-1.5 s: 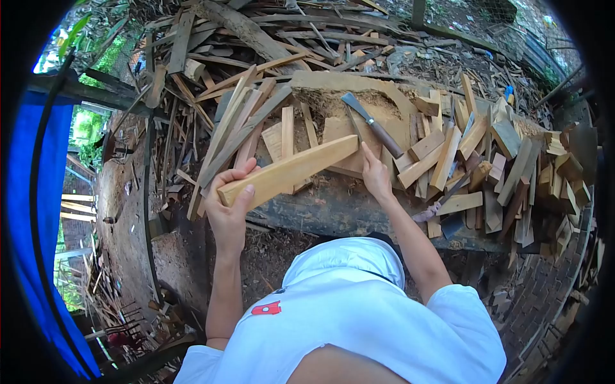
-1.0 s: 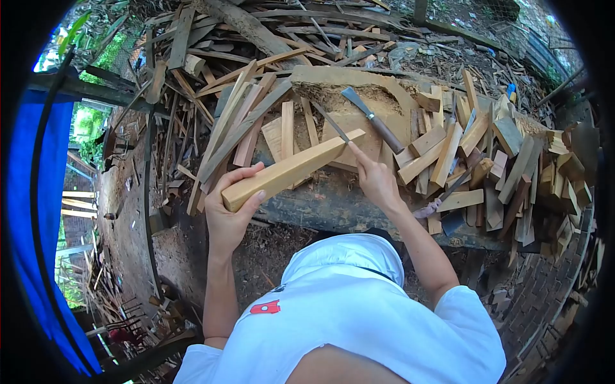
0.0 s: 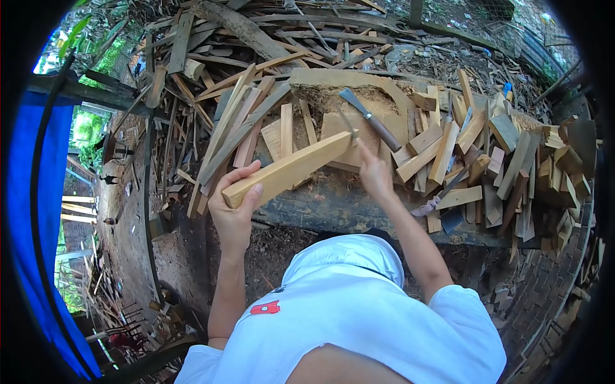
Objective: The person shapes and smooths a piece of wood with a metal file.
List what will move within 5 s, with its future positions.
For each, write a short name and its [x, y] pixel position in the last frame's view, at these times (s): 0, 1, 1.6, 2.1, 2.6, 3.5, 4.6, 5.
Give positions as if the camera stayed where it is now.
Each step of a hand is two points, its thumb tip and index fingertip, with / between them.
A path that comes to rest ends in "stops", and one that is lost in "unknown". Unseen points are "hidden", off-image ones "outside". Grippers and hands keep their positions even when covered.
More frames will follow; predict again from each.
tapered light wood piece: [289, 168] [288, 170] [290, 163] [292, 153] [293, 154] [294, 159] [291, 158] [287, 158]
thin metal file: [346, 123] [352, 127] [307, 124] [277, 123] [302, 117] [338, 117] [345, 112] [339, 98]
left hand: [261, 186]/[257, 170] [245, 187]/[232, 170] [268, 191]/[257, 170] [272, 183]/[264, 160] [271, 188]/[264, 162] [275, 194]/[265, 171] [271, 193]/[265, 170] [264, 192]/[255, 173]
right hand: [364, 159]/[362, 140] [357, 163]/[358, 145] [343, 167]/[331, 143] [321, 168]/[304, 143] [337, 156]/[325, 134] [351, 139]/[344, 124] [357, 131]/[350, 118] [361, 128]/[363, 122]

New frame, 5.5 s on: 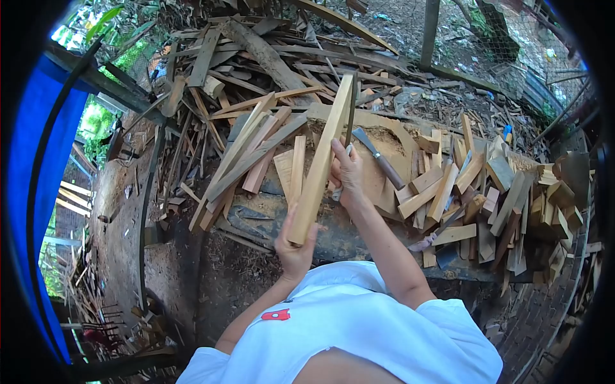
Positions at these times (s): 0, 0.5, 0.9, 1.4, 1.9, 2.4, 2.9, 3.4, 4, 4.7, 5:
tapered light wood piece: [320, 161] [294, 165] [279, 168] [295, 175] [305, 180] [308, 181] [306, 180] [305, 178] [302, 178] [300, 173] [299, 173]
thin metal file: [351, 112] [292, 133] [287, 159] [343, 143] [315, 160] [294, 164] [329, 160] [336, 161] [330, 150] [324, 146] [325, 146]
left hand: [317, 225]/[295, 203] [274, 160]/[259, 132] [277, 156]/[263, 146] [220, 175]/[240, 161] [244, 182]/[253, 181] [247, 185]/[255, 182] [242, 183]/[249, 183] [239, 180]/[248, 178] [249, 178]/[246, 177] [250, 167]/[242, 176] [250, 168]/[243, 177]
right hand: [336, 141]/[332, 138] [316, 190]/[305, 156] [323, 161]/[317, 145] [364, 165]/[357, 161] [344, 195]/[337, 176] [337, 204]/[327, 183] [354, 192]/[346, 177] [359, 188]/[352, 175] [343, 184]/[339, 167] stops

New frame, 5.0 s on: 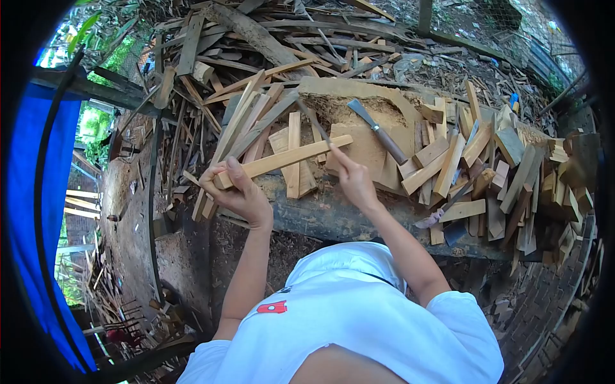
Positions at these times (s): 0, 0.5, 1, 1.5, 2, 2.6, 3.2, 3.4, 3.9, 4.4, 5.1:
thin metal file: [315, 124] [313, 126] [279, 132] [305, 129] [276, 129] [321, 123] [301, 126] [334, 124] [311, 124] [309, 131] [307, 140]
left hand: [228, 161]/[223, 171] [230, 164]/[225, 172] [223, 166]/[221, 174] [219, 169]/[217, 178] [223, 161]/[220, 170] [216, 163]/[213, 171] [219, 161]/[217, 170] [216, 162]/[213, 170] [219, 159]/[216, 169] [224, 167]/[213, 158] [228, 173]/[217, 159]
right hand: [338, 165]/[331, 146] [337, 168]/[332, 146] [320, 180]/[309, 158] [334, 168]/[325, 148] [323, 167]/[310, 145] [345, 163]/[338, 143] [333, 167]/[325, 148] [356, 159]/[350, 143] [338, 165]/[330, 144] [362, 153]/[359, 140] [333, 167]/[324, 151]

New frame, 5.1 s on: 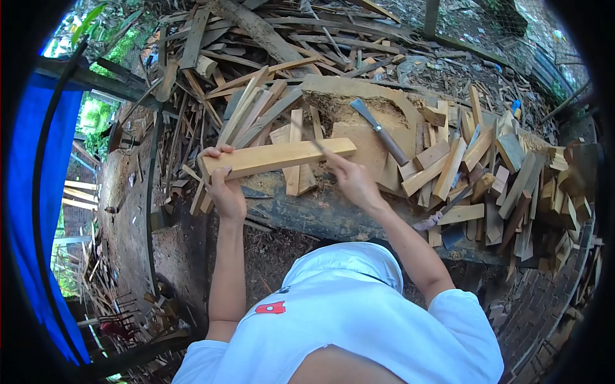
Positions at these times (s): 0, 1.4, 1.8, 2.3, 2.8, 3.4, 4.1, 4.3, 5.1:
thin metal file: [309, 137] [332, 138] [344, 139] [334, 136] [335, 135] [278, 132] [308, 127] [345, 126] [346, 136]
left hand: [229, 168]/[218, 153] [230, 168]/[218, 154] [231, 170]/[218, 156] [232, 172]/[219, 157] [225, 163]/[220, 160] [226, 155]/[220, 167] [217, 157]/[218, 172] [215, 159]/[217, 173] [226, 173]/[213, 163]
right hand: [334, 166]/[326, 149] [355, 170]/[347, 155] [358, 165]/[352, 152] [359, 167]/[352, 151] [360, 163]/[353, 148] [313, 181]/[302, 159] [337, 170]/[329, 148] [357, 163]/[352, 143] [361, 167]/[357, 150]

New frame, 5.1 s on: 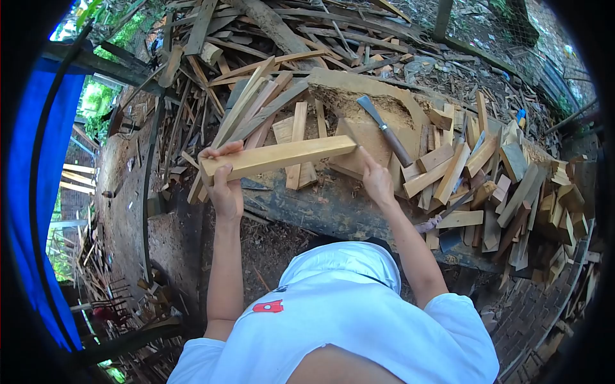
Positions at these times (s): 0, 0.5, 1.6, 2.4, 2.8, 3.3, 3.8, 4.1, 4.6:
thin metal file: [351, 132] [342, 133] [345, 127] [339, 135] [304, 129] [324, 137] [347, 129] [351, 132] [351, 135]
left hand: [227, 165]/[215, 154] [228, 163]/[216, 148] [236, 167]/[223, 144] [237, 163]/[228, 139] [240, 167]/[229, 139] [241, 162]/[231, 135] [236, 160]/[226, 140] [235, 161]/[225, 147] [230, 159]/[219, 151]
right hand: [364, 165]/[361, 147] [363, 165]/[358, 148] [365, 164]/[360, 146] [356, 159]/[350, 142] [336, 166]/[328, 145] [344, 168]/[336, 147] [366, 163]/[360, 147] [367, 160]/[362, 146] [366, 165]/[361, 149]

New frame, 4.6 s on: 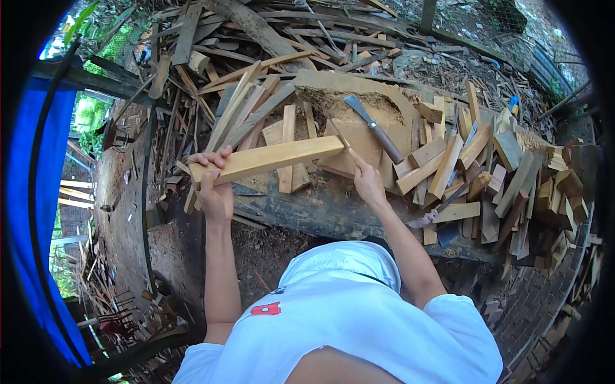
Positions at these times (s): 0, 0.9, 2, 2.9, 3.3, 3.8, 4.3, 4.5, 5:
tapered light wood piece: [268, 157] [268, 161] [273, 170] [278, 175] [276, 173] [274, 171] [274, 169] stops
thin metal file: [339, 135] [334, 130] [343, 138] [347, 135] [346, 137] [343, 140] [348, 143] [349, 148] [348, 143]
left hand: [217, 170]/[206, 163] [213, 173]/[203, 169] [222, 187]/[209, 180] [226, 194]/[213, 187] [226, 193]/[214, 184] [219, 192]/[210, 183] [217, 187]/[207, 179] [216, 187]/[206, 180] [215, 183]/[206, 174]

